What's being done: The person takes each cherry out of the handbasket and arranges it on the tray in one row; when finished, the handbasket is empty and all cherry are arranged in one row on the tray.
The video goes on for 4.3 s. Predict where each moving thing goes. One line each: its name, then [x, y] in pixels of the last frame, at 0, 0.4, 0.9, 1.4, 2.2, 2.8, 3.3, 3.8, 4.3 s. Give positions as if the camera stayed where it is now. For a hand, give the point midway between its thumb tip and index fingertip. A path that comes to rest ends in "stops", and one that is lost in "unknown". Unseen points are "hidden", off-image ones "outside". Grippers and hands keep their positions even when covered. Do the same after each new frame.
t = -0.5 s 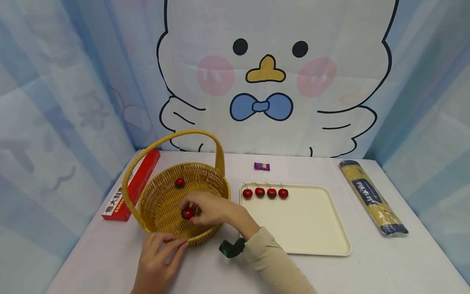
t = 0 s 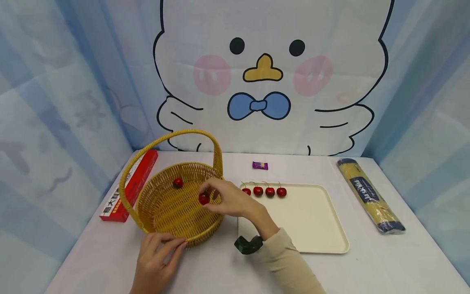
red cherry: [204, 198] [228, 190] [258, 188] [284, 181] [294, 192] stops
right hand: [204, 200] [227, 191] [252, 191] [281, 182] [292, 191] [293, 191] [290, 182] [264, 173] [227, 173]

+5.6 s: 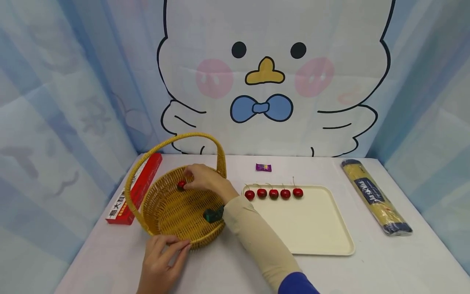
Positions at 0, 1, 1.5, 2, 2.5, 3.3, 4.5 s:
red cherry: [181, 185] [185, 188] [186, 182] [197, 180] [219, 181] [265, 184] [311, 189]
right hand: [186, 181] [184, 193] [185, 185] [197, 182] [219, 182] [263, 185] [310, 186]

